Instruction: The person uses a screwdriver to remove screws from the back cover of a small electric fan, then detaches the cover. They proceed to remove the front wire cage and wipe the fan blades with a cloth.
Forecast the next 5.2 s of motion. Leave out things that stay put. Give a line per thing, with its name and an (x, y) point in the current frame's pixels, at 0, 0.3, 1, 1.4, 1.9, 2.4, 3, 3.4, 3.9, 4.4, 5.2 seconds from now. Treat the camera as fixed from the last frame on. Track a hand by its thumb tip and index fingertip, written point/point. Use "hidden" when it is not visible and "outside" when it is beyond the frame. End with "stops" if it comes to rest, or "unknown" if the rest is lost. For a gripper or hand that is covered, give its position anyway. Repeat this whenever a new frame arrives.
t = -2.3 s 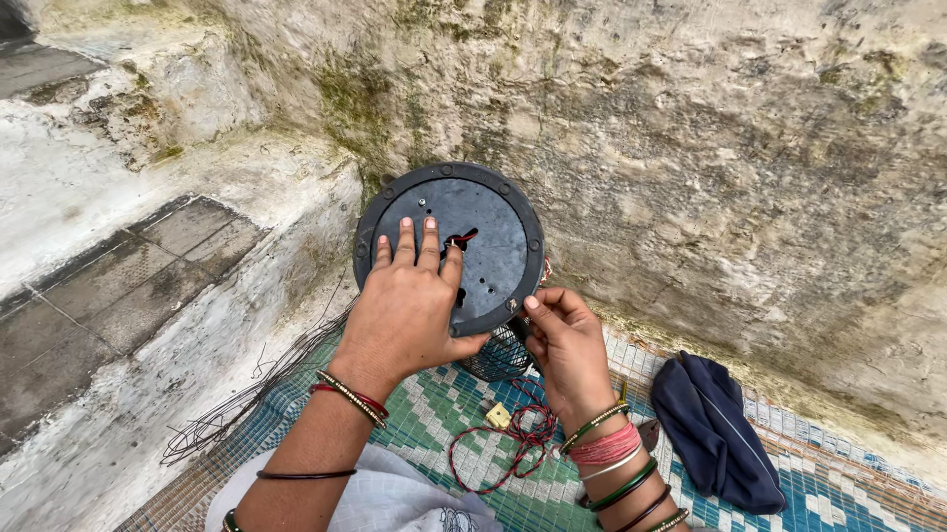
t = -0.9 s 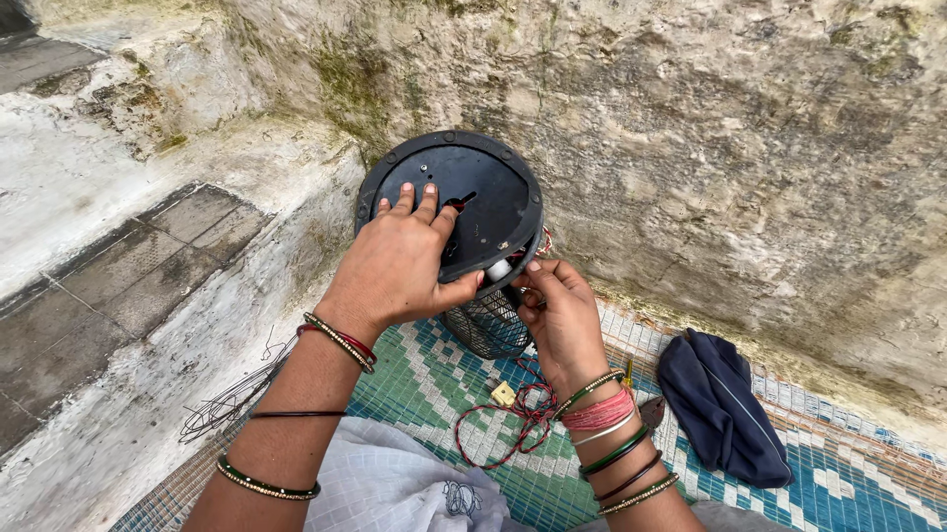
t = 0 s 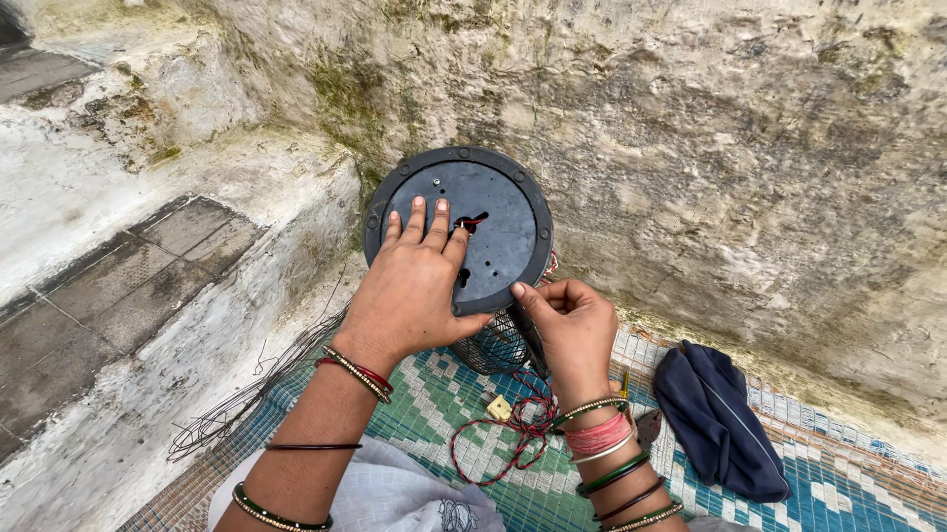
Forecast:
small black electric table fan: (465, 248) (466, 249) (465, 251) (470, 244) (473, 251) (478, 257) (467, 264) (467, 253) (470, 247) (484, 252) (469, 261)
left hand: (484, 320)/(456, 226) (486, 323)/(459, 225) (492, 330)/(459, 227) (495, 286)/(461, 210) (487, 322)/(494, 239) (486, 345)/(502, 294) (468, 351)/(479, 312) (481, 321)/(481, 275) (481, 305)/(491, 258) (482, 325)/(502, 289) (469, 351)/(478, 305)
right hand: (521, 288)/(532, 297) (513, 289)/(527, 300) (519, 305)/(519, 278) (522, 272)/(533, 235) (528, 302)/(522, 272) (524, 320)/(523, 287) (505, 331)/(508, 304) (512, 300)/(546, 264) (498, 312)/(499, 287) (554, 305)/(536, 315) (515, 306)/(522, 337)

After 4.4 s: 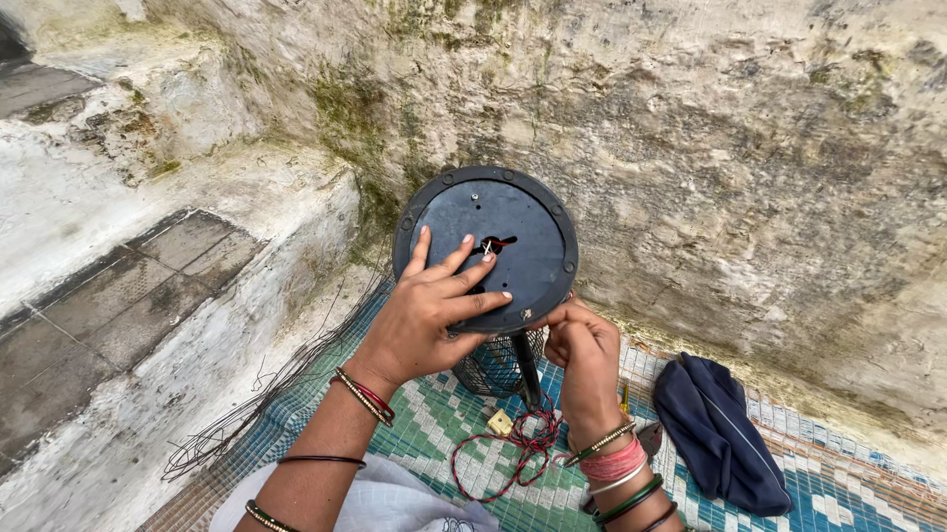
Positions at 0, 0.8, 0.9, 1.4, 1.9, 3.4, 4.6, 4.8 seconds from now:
small black electric table fan: (488, 267) (473, 277) (471, 278) (450, 281) (448, 283) (466, 281) (481, 280) (478, 278)
left hand: (487, 340)/(507, 304) (475, 366)/(483, 320) (471, 367)/(479, 324) (457, 361)/(457, 318) (450, 366)/(461, 323) (475, 353)/(481, 309) (496, 366)/(504, 310) (503, 362)/(506, 312)
right hand: (557, 320)/(539, 330) (519, 321)/(526, 352) (516, 321)/(525, 352) (504, 324)/(509, 351) (511, 331)/(518, 350) (529, 322)/(526, 323) (549, 324)/(565, 315) (549, 322)/(566, 305)

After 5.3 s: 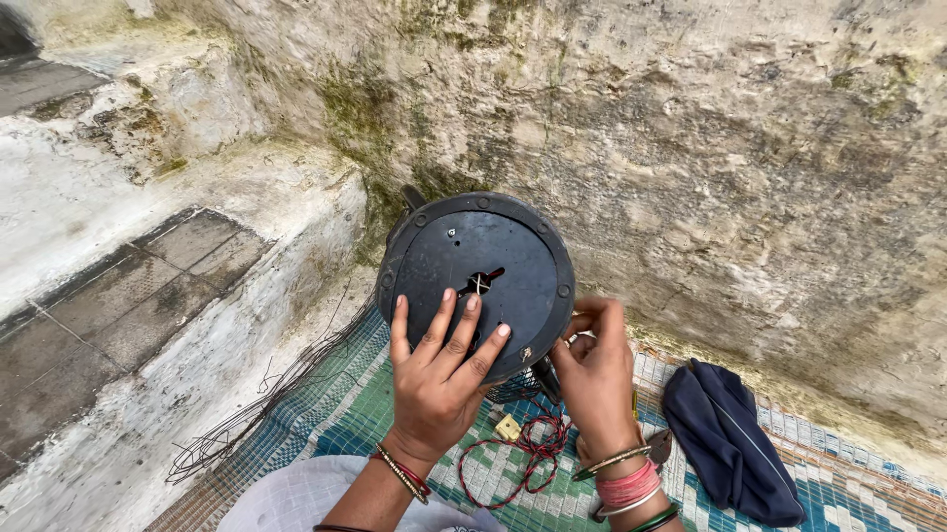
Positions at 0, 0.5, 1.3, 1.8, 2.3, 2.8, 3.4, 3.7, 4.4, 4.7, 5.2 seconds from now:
small black electric table fan: (476, 291) (498, 284) (483, 315) (474, 308) (472, 305) (476, 309) (478, 315) (477, 316) (475, 314) (469, 311) (477, 314)
left hand: (498, 366)/(508, 329) (527, 362)/(503, 292) (454, 295)/(443, 236) (481, 433)/(499, 257) (493, 407)/(484, 274) (470, 434)/(486, 279) (472, 436)/(495, 298) (470, 438)/(497, 313) (475, 401)/(484, 316) (464, 394)/(480, 308) (449, 454)/(488, 306)
right hand: (552, 336)/(577, 310) (567, 300)/(586, 298) (567, 298)/(578, 292) (566, 280)/(569, 276) (568, 280)/(568, 281) (571, 292)/(576, 291) (570, 309)/(578, 303) (566, 312)/(575, 304) (577, 300)/(573, 296) (558, 297)/(565, 296) (567, 295)/(574, 299)

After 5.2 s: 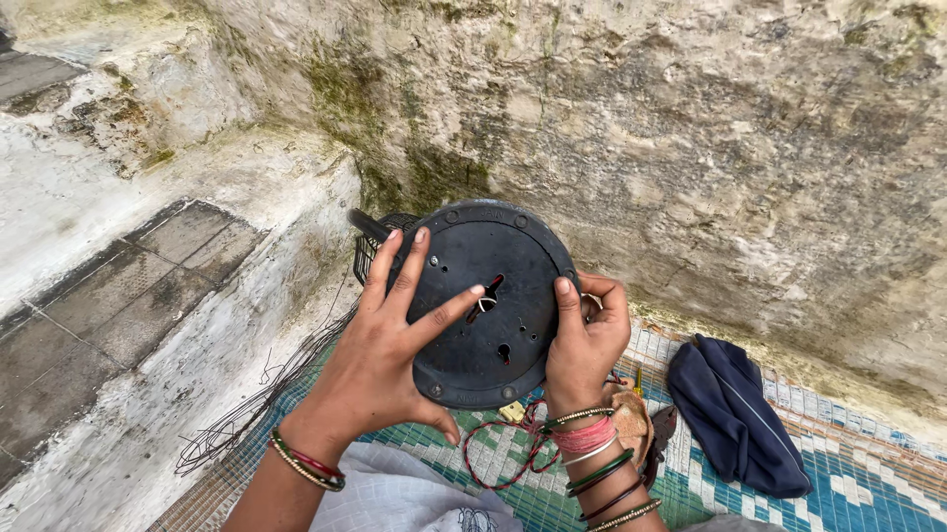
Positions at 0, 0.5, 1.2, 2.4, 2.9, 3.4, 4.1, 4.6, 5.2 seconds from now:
small black electric table fan: (472, 301) (473, 314) (465, 317) (477, 295) (468, 291) stops
left hand: (447, 446)/(482, 294) (451, 307)/(423, 224) (439, 298)/(418, 226) (445, 260)/(435, 207) (427, 248)/(421, 202) (421, 243)/(412, 201) stops
right hand: (565, 279)/(573, 283) (544, 290)/(563, 270) (564, 302)/(576, 279) (579, 292)/(571, 253) (543, 332)/(565, 326) (566, 360)/(576, 334) (536, 309)/(551, 301) (532, 315)/(516, 301) (523, 317)/(516, 312)

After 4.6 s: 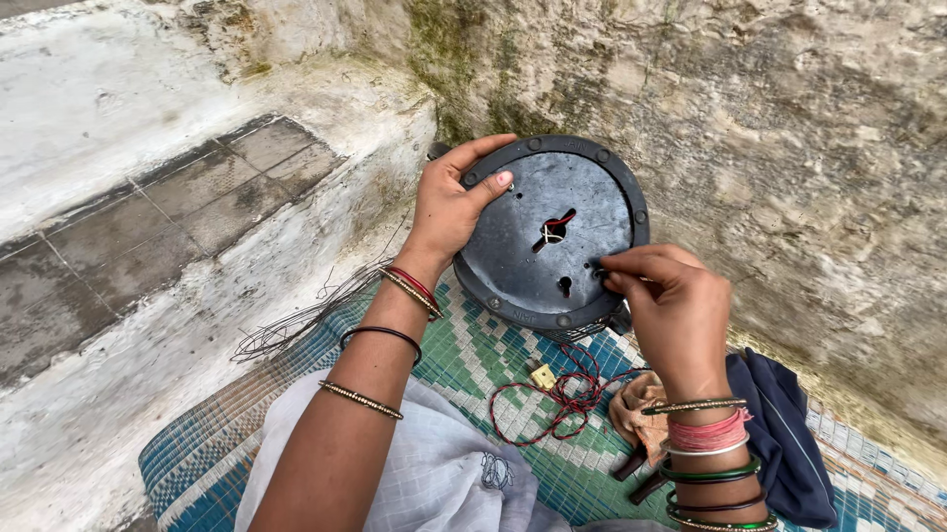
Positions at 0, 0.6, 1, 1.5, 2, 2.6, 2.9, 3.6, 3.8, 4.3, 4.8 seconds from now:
small black electric table fan: (550, 236) (553, 236) (557, 239) (562, 262) (563, 313) (571, 333) (569, 351) (567, 366) (562, 373) (553, 363) (461, 261)
left hand: (513, 179)/(514, 141) (517, 182)/(516, 143) (522, 184)/(520, 145) (530, 219)/(527, 176) (543, 294)/(534, 246) (468, 294)/(461, 293) (454, 290)/(442, 304) (445, 297)/(430, 315) (448, 293)/(457, 311) (447, 326)/(448, 334) (431, 260)/(339, 210)
right hand: (619, 274)/(606, 255) (609, 274)/(603, 268) (676, 330)/(673, 322) (686, 348)/(671, 339) (660, 323)/(666, 292) (696, 352)/(693, 325) (695, 373)/(696, 344) (696, 388)/(697, 360) (691, 393)/(690, 363) (726, 390)/(684, 377) (637, 289)/(590, 297)

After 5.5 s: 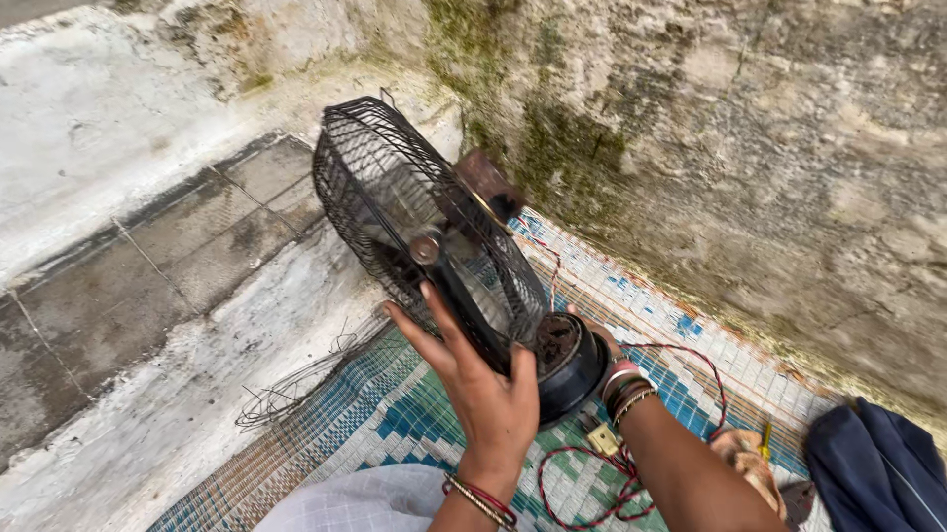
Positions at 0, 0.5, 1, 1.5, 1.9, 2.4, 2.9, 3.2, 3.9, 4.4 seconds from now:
small black electric table fan: (459, 263) (481, 265) (506, 291) (602, 353) (640, 367) (671, 380) (706, 440) (705, 442) (643, 405) (650, 420)
left hand: (516, 343)/(423, 283) (560, 361)/(471, 301) (595, 401)/(495, 351) (667, 511)/(650, 474) outside/(690, 517) outside (779, 412)/(850, 299) (788, 409)/(793, 314) (805, 331)/(732, 274) (794, 337)/(741, 256)
right hand: (573, 306)/(549, 324) (631, 378)/(631, 371) (633, 500)/(629, 482) (691, 510)/(728, 335) outside/(788, 372) outside/(855, 415) outside/(867, 452) outside/(861, 464) (851, 466)/(896, 411) (810, 397)/(873, 361)

